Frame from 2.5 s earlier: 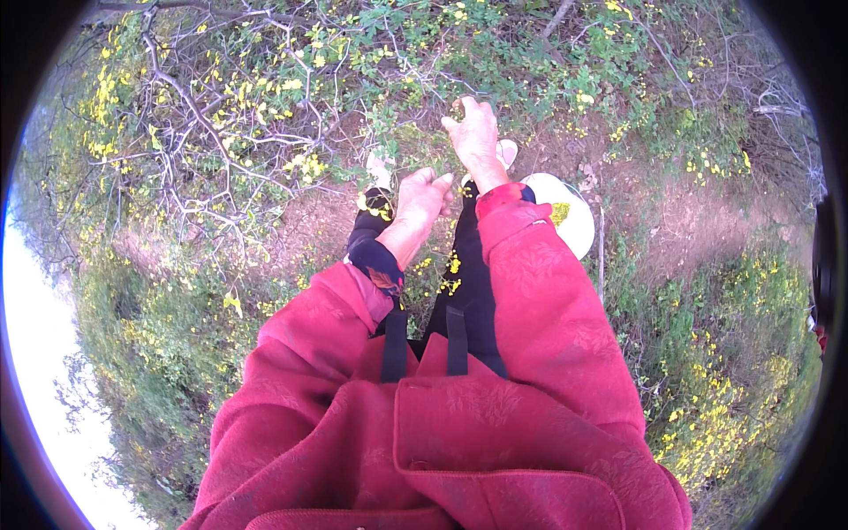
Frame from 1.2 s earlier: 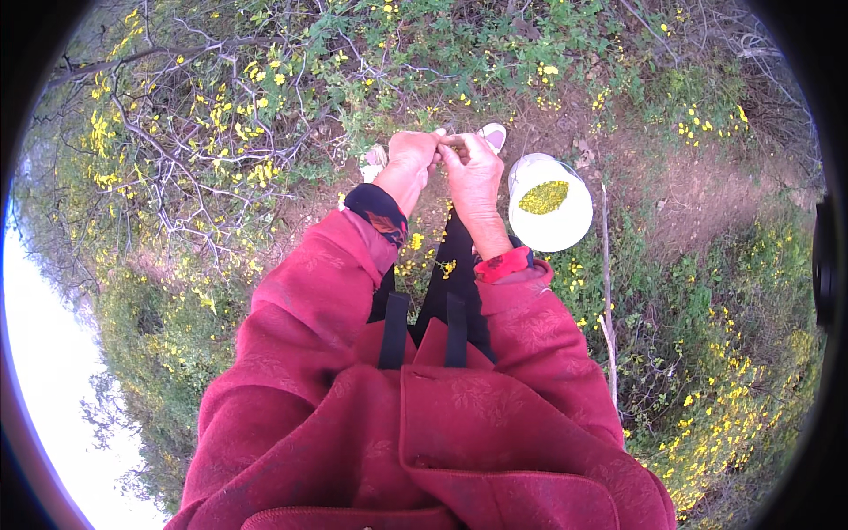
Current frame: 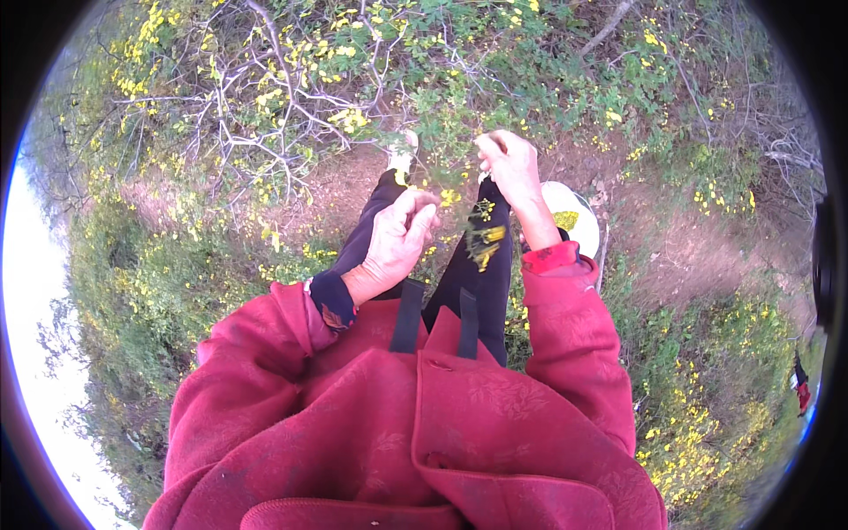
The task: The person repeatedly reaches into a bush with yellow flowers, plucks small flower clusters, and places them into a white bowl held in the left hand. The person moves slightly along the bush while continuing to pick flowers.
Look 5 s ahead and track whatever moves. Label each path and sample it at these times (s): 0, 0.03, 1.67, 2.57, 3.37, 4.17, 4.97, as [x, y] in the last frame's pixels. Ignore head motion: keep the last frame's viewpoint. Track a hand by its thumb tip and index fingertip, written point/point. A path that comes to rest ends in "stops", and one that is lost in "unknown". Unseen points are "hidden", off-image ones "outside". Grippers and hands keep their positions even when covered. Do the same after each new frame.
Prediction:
small yellow flower cluster: hidden hidden hidden [612, 118] [612, 118] [592, 158] [582, 171]
left hand: [431, 209]/[438, 210] [429, 209]/[436, 209] [470, 126]/[474, 137] [523, 161]/[515, 171] [486, 94]/[490, 103] [589, 143]/[584, 151] [579, 154]/[572, 166]
right hand: [477, 145]/[476, 147] [471, 143]/[473, 149] [509, 176]/[496, 188] [531, 181]/[517, 195] [594, 130]/[607, 143] [595, 152]/[578, 150] [584, 164]/[571, 176]

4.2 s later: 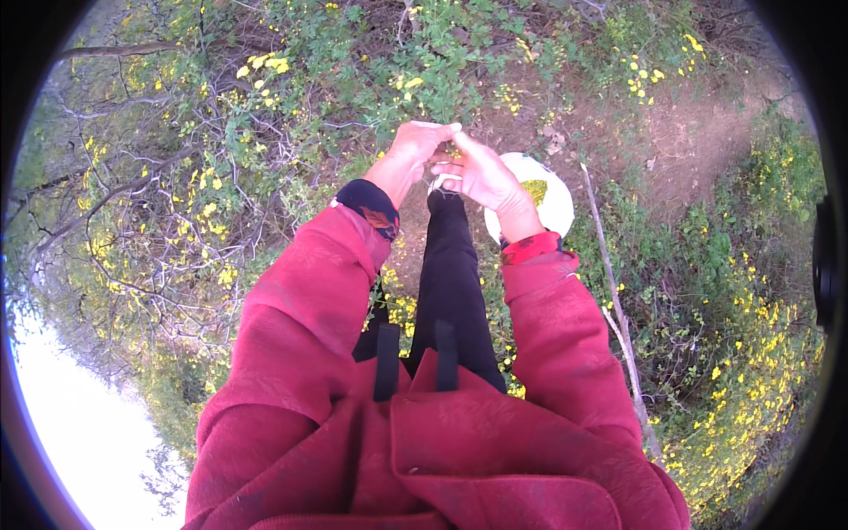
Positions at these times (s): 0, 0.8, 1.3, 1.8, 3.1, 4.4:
small yellow flower cluster: [448, 150] [442, 174] hidden hidden hidden hidden
left hand: [455, 126]/[458, 135] [444, 148]/[442, 168] [428, 137]/[431, 151] [416, 136]/[420, 150] [464, 177]/[465, 190] [459, 157]/[462, 171]
right hand: [457, 135]/[440, 146] [450, 159]/[443, 181] [525, 194]/[538, 178] [450, 155]/[458, 148] [476, 193]/[470, 216] [453, 168]/[446, 181]

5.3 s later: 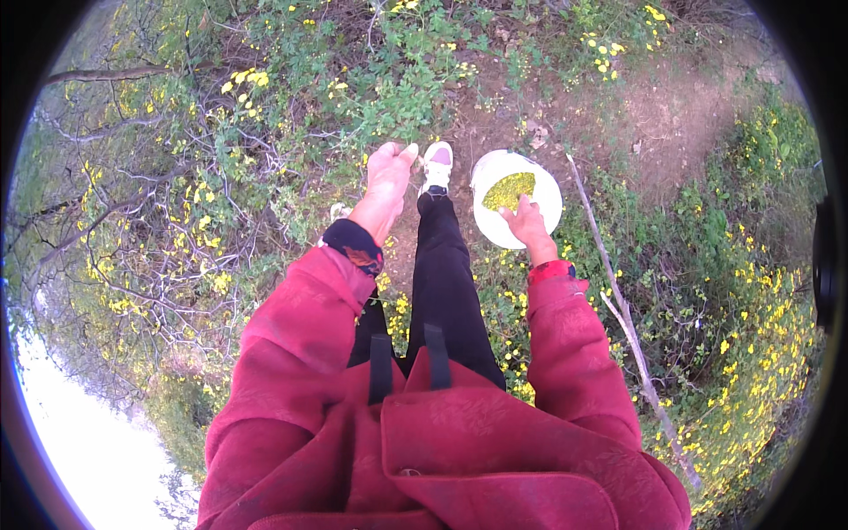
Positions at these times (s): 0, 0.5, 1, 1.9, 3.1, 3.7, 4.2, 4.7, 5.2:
small yellow flower cluster: hidden hidden hidden hidden hidden hidden [510, 128] [495, 148] [483, 142]
left hand: [414, 145]/[414, 151] [409, 153]/[409, 156] [445, 119]/[442, 132] [439, 113]/[432, 117] [421, 112]/[409, 124] [406, 119]/[402, 129] [393, 122]/[392, 129] [491, 120]/[484, 135] [485, 128]/[485, 136]
right hand: [510, 197]/[517, 195] [463, 104]/[478, 103] [443, 120]/[440, 134] [501, 174]/[491, 182] [503, 194]/[504, 190] [510, 75]/[532, 91] [509, 107]/[503, 107] [495, 128]/[486, 134] [478, 139]/[472, 147]

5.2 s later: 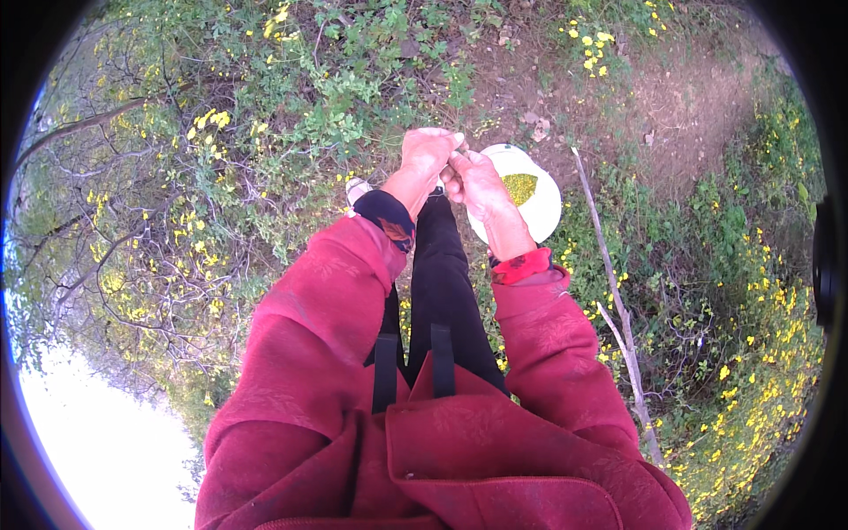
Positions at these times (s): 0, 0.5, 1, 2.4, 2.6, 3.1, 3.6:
small yellow flower cluster: [457, 155] [506, 200] hidden hidden hidden hidden hidden
small yellow flower cluster: hidden hidden hidden [452, 126] [458, 132] [452, 131] [454, 156]
left hand: [459, 138]/[460, 147] [434, 121]/[436, 124] [434, 122]/[434, 127] [419, 115]/[421, 121] [410, 120]/[412, 127] [454, 116]/[452, 127] [431, 98]/[428, 107]
right hand: [450, 153]/[443, 163] [497, 194]/[494, 194] [442, 122]/[444, 120] [451, 108]/[445, 114] [457, 118]/[448, 121] [448, 127]/[443, 139] [464, 151]/[454, 158]

